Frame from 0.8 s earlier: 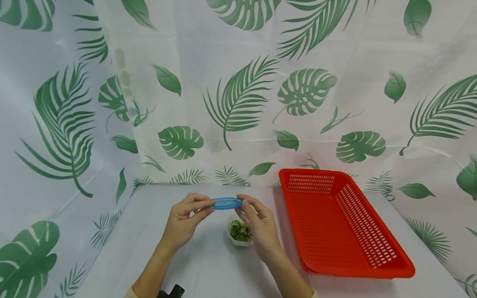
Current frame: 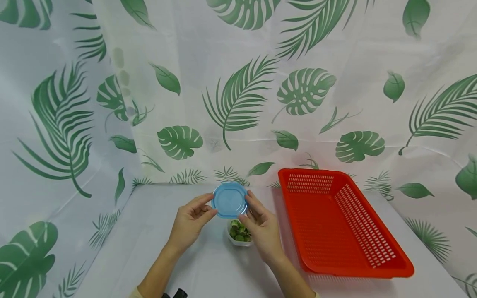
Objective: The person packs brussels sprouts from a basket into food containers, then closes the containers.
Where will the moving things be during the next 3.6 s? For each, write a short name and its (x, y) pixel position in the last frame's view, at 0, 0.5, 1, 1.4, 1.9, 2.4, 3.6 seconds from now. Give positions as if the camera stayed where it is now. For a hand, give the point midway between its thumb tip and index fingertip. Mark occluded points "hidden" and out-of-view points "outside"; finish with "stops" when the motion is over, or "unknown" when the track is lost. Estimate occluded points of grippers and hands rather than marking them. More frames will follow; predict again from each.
translucent blue plastic lid: (230, 200) (239, 214) (241, 221) (242, 224) (243, 225) (243, 225) hidden
left hand: (224, 202) (235, 213) (239, 220) (240, 224) stops
right hand: (250, 204) (257, 217) (258, 224) (259, 228) stops

